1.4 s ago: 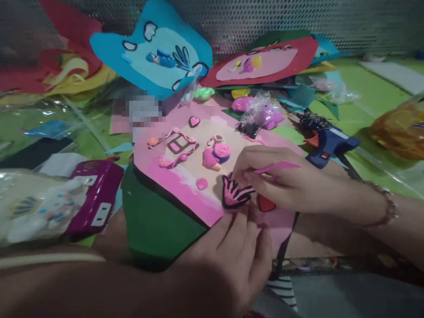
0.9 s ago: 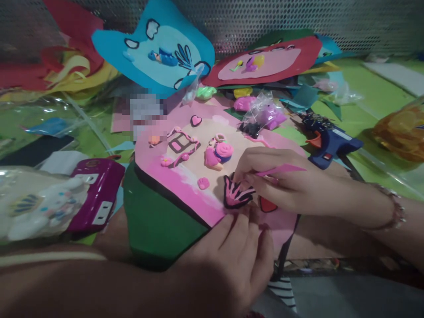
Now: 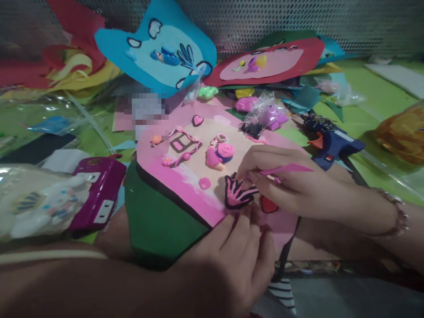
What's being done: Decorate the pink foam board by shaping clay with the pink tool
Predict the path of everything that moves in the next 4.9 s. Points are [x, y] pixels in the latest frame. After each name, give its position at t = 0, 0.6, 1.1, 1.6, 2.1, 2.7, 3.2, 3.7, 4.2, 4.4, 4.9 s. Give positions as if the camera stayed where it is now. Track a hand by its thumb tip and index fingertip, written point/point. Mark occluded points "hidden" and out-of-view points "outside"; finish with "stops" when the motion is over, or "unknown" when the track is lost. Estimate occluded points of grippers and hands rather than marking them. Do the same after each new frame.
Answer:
pink plastic sculpting tool: [277, 170] [273, 175] [292, 138] [276, 144] [272, 142] [273, 160] [274, 158] [273, 161] [270, 175] [271, 175] [272, 169]
left hand: [260, 257]/[268, 235] [260, 257]/[268, 235] [257, 254]/[268, 234] [251, 250]/[266, 225] [253, 254]/[266, 226] [252, 254]/[266, 231] stops
right hand: [255, 173]/[244, 188] [253, 176]/[243, 189] [264, 145]/[254, 149] [262, 149]/[267, 164] [259, 151]/[260, 165] [256, 165]/[259, 181] [258, 166]/[258, 181] [253, 170]/[253, 186] [251, 177]/[245, 191] [251, 180]/[244, 193] [251, 175]/[248, 194]

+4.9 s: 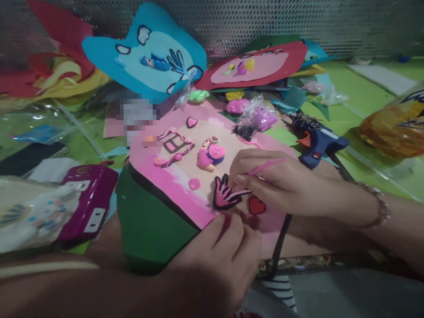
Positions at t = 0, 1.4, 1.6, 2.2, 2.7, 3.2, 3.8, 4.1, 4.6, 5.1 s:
pink plastic sculpting tool: [260, 169] [261, 159] [260, 161] [259, 162] [273, 149] [264, 158] [262, 156] [262, 159] stops
right hand: [240, 176]/[238, 195] [238, 170]/[240, 187] [236, 172]/[238, 189] [237, 173]/[238, 190] [249, 157]/[253, 181] [247, 169]/[250, 186] [246, 168]/[252, 187] [250, 166]/[261, 187] stops

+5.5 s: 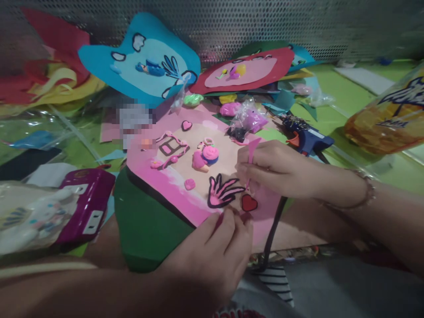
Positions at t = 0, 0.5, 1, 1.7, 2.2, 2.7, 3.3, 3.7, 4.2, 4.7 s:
right hand: [238, 169]/[249, 187] [237, 169]/[251, 186] [239, 168]/[250, 187] [235, 177]/[244, 194] [239, 173]/[243, 192] [240, 170]/[245, 192] [240, 175]/[245, 194] [236, 177]/[244, 194] [238, 176]/[245, 195] [241, 176]/[247, 196]

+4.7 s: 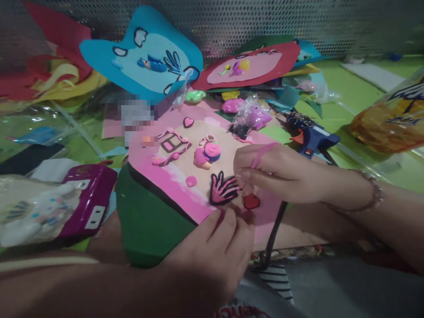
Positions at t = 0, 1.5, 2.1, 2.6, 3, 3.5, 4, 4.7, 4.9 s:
pink plastic sculpting tool: [256, 161] [252, 172] [256, 168] [257, 167] [257, 168] [255, 171] stops
right hand: [243, 173]/[249, 194] [236, 185]/[242, 204] [239, 177]/[246, 198] [243, 177]/[247, 197] [242, 180]/[246, 197] [239, 183]/[246, 201] [238, 186]/[244, 204] [239, 187]/[249, 205] [238, 186]/[249, 201]

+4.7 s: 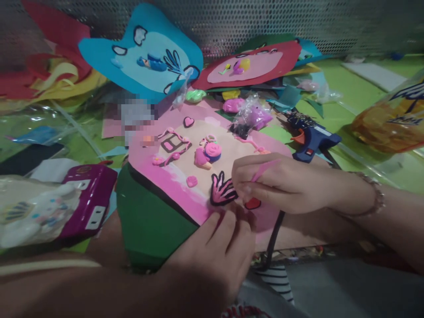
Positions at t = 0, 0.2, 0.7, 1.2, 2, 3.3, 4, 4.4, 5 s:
pink plastic sculpting tool: [256, 175] [256, 174] [250, 165] [229, 182] [229, 189] [235, 187] [231, 190] [228, 189] [223, 191]
left hand: [240, 248]/[253, 220] [237, 253]/[250, 223] [239, 250]/[241, 215] stops
right hand: [241, 187]/[251, 205] [240, 186]/[250, 201] [249, 174]/[228, 170] [240, 190]/[240, 194] [244, 209]/[256, 204] [254, 192]/[259, 194] [248, 194]/[265, 200] [246, 195]/[261, 199] [243, 193]/[255, 198]

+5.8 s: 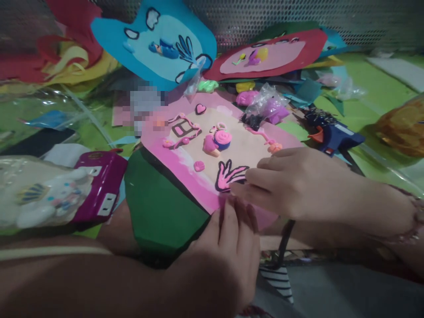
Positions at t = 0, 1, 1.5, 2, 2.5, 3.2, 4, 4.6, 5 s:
pink plastic sculpting tool: [229, 192] [231, 190] [224, 191] [228, 191] [223, 194] [227, 195] [230, 183] [282, 111] [262, 124]
left hand: [244, 245]/[253, 215] [244, 252]/[247, 217] [240, 249]/[248, 216] [240, 250]/[249, 215] [245, 251]/[249, 217] [244, 254]/[255, 222] [243, 253]/[255, 224] [254, 265]/[252, 216] [252, 274]/[254, 216]
right hand: [251, 190]/[261, 196] [256, 190]/[252, 192] [249, 191]/[243, 191] [249, 192]/[252, 192] [244, 194]/[239, 194] [236, 196]/[235, 194] [239, 186]/[240, 188] [308, 115]/[290, 108] [280, 127]/[268, 131]

